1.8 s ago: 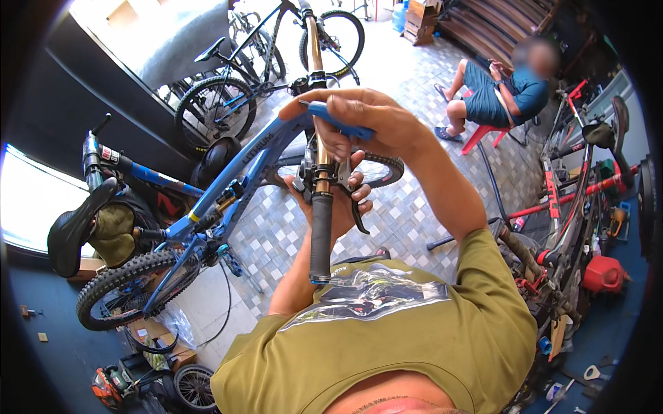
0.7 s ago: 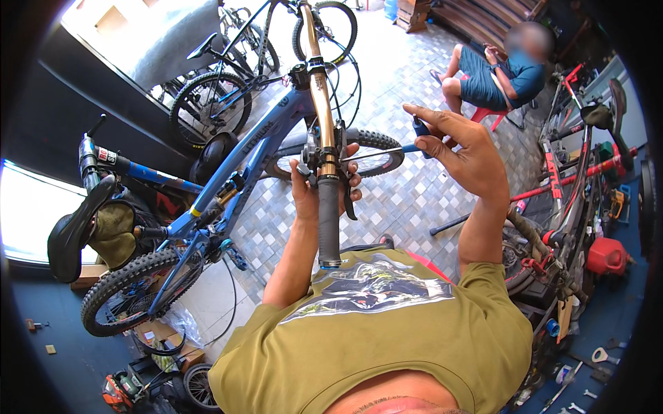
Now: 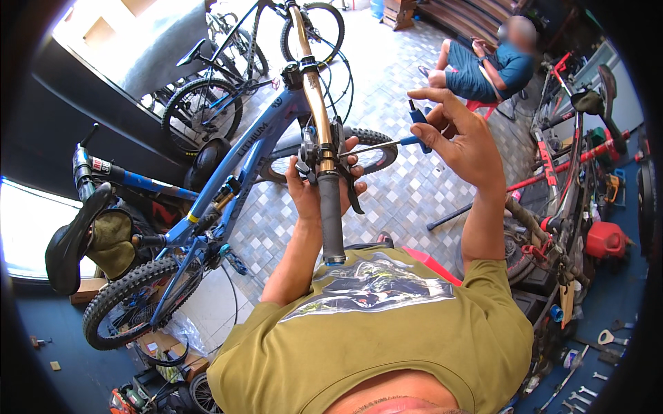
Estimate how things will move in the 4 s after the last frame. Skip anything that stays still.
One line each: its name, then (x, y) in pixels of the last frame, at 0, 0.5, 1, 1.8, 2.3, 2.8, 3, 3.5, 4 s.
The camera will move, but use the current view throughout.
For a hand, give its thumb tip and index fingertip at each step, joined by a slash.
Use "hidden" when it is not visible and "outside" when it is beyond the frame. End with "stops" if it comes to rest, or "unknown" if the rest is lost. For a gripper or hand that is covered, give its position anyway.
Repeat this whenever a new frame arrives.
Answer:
blue T-handle hex wrench: (412, 140) (414, 144) (410, 144) (417, 149) (438, 120) (456, 109) (463, 110) (474, 118) (471, 118)
left hand: (285, 158)/(354, 142) (285, 158)/(352, 139) (286, 158)/(351, 139) (292, 156)/(357, 137) (307, 152)/(367, 132) (347, 144)/(382, 142) (391, 157)/(406, 151) (408, 158)/(411, 156) (379, 174)/(393, 174)
right hand: (414, 127)/(413, 96) (428, 153)/(415, 117) (413, 145)/(416, 120) (438, 148)/(427, 132) (450, 130)/(447, 111) (466, 119)/(469, 101) (473, 119)/(475, 103) (481, 127)/(487, 112) (478, 127)/(483, 113)

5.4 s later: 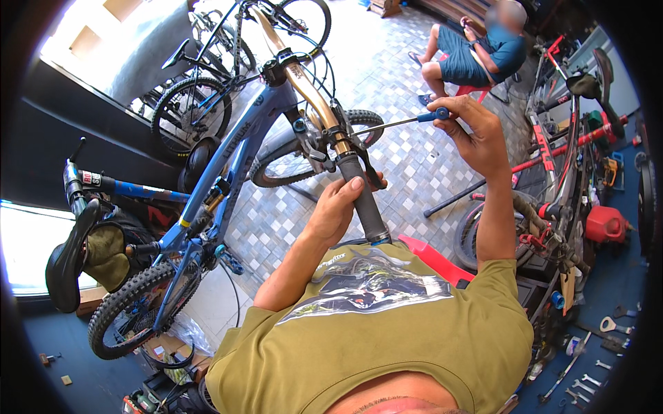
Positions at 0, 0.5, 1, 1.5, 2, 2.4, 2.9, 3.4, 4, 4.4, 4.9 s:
blue T-handle hex wrench: (426, 117) (418, 102) (421, 103) (424, 97) (408, 85) (379, 75) (471, 151) (378, 300) (294, 372) (274, 389) (272, 367)
blue mountain bike's gold handlebar: (291, 65) (289, 68) (282, 73) (282, 81) (287, 80) (296, 81) (284, 82) (303, 100) stops
left hand: (354, 178)/(377, 174) (355, 178)/(378, 174) (357, 178)/(380, 179) (366, 176)/(385, 180) (354, 163)/(378, 168) (339, 151)/(366, 153) (324, 162)/(349, 163) (316, 245)/(329, 236) (321, 363)/(314, 357) (303, 371)/(290, 366) (299, 325)/(316, 318)
right hand: (434, 122)/(434, 105) (424, 100)/(424, 83) (431, 105)/(423, 84) (425, 76)/(426, 78) (405, 63)/(410, 79) (405, 54)/(410, 54) (462, 172)/(459, 155) (371, 294)/(383, 292) (291, 371)/(299, 371) (272, 387)/(277, 388) (267, 367)/(278, 366)

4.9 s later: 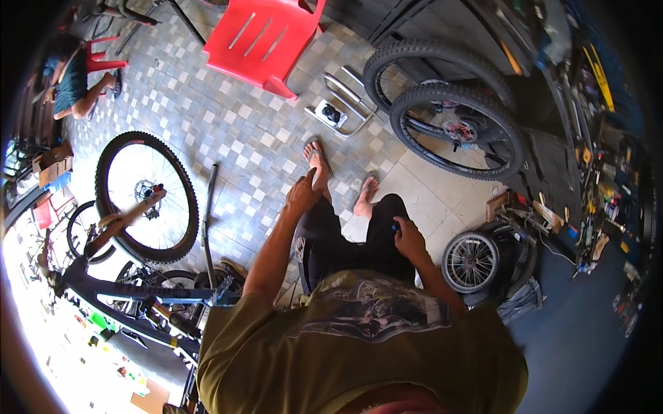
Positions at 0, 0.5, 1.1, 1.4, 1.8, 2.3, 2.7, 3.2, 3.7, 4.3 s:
blue T-handle hex wrench: (397, 227) (394, 225) (407, 224) (401, 220) (399, 217) (404, 219) (415, 223) (408, 216) (388, 215) (364, 190)
small black bike parts: (330, 113) (330, 113) (323, 118) (304, 125) (258, 53) (263, 42) stops
small white printed box: (330, 117) (330, 117) (330, 117) (330, 117) (330, 117) (330, 117) (314, 119) (322, 126) (229, 57) (272, 15)
left hand: (322, 192)/(314, 168) (337, 129)/(327, 112) (328, 126)/(327, 115) (313, 131)/(302, 120) (261, 58)/(252, 43) (323, 111)/(316, 111) (332, 113)/(332, 105) (328, 129)/(321, 120) (212, 52)/(212, 59) (287, 200)/(283, 204)
right hand: (396, 234)/(396, 218) (391, 228)/(394, 212) (402, 226)/(405, 214) (398, 223)/(400, 210) (396, 219)/(396, 206) (400, 221)/(401, 208) (410, 224)/(413, 214) (404, 219)/(405, 207) (385, 218)/(387, 206) (362, 193)/(362, 176)

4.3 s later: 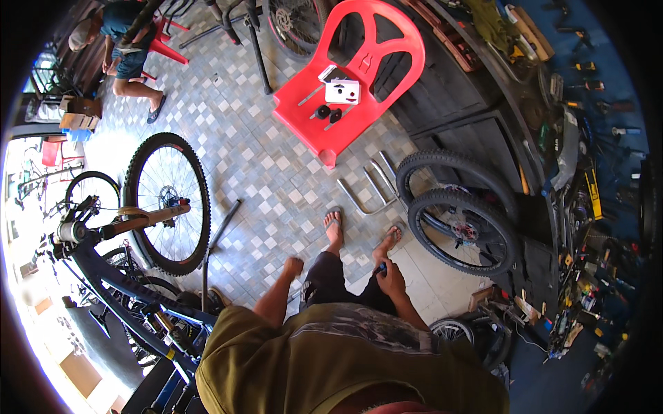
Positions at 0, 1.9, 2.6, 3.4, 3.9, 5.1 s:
left hand: (307, 259)/(302, 262) (361, 292)/(354, 292) (363, 347)/(358, 346) (506, 290)/(500, 282) (516, 298)/(511, 291) (422, 335)/(414, 326)
right hand: (379, 271)/(382, 257) (512, 158)/(521, 142) (456, 299)/(456, 287) (539, 313)/(541, 307) (555, 306)/(557, 301) (519, 282)/(522, 268)

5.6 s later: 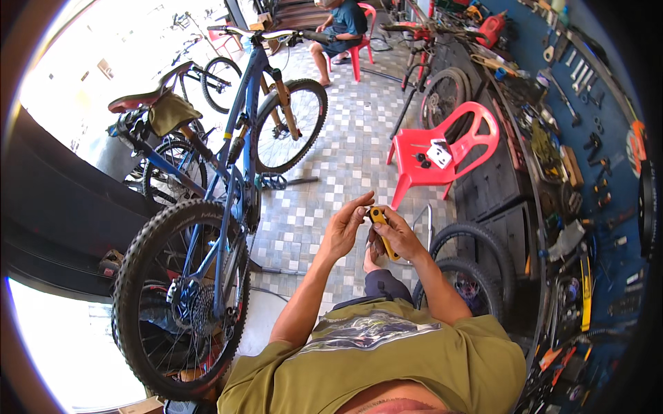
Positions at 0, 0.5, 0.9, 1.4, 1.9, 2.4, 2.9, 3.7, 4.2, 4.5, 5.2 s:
yellow folding hex key set: (383, 230) (368, 127) (353, 97) (344, 88) (357, 78) (366, 68) (364, 76) (355, 76) (355, 80) (367, 70) (369, 65)
left hand: (366, 208)/(369, 194) (363, 133)/(363, 123) (343, 99)/(339, 79) (338, 91)/(336, 80) (330, 56)/(336, 63) (333, 60)/(340, 64) (353, 77)/(355, 66) (337, 56)/(343, 61) (338, 54)/(340, 54) (331, 53)/(332, 33) (340, 49)/(341, 40)
right hand: (375, 223)/(369, 213) (373, 106)/(359, 109) (368, 75)/(346, 79) (343, 74)/(340, 71) (351, 64)/(344, 65) (352, 54)/(349, 58) (376, 58)/(357, 66) (348, 69)/(343, 70) (344, 71)/(345, 70) (355, 55)/(357, 57) (349, 46)/(351, 55)

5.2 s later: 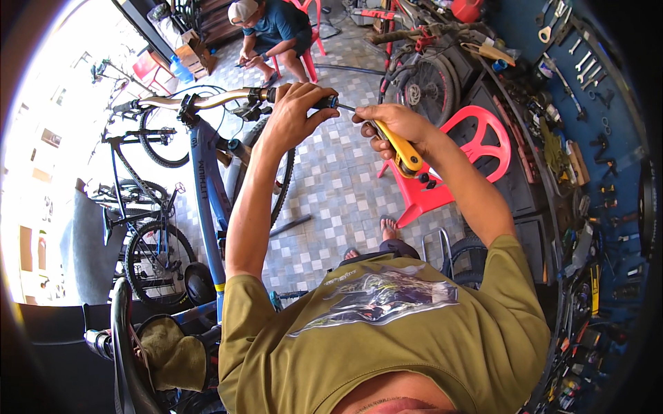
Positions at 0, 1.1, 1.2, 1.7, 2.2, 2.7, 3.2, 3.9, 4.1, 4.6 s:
yellow folding hex key set: (397, 145) (398, 132) (394, 119) (403, 125) (402, 122) (396, 124) (399, 113) (390, 114) (391, 115) (395, 106)
right hand: (356, 111)/(360, 123) (385, 136)/(370, 129) (386, 130)/(372, 113) (397, 124)/(382, 122) (394, 126)/(399, 123) (390, 120)/(405, 117) (386, 101)/(407, 112) (396, 115)/(394, 104) (390, 128)/(399, 116) (403, 108)/(400, 96)

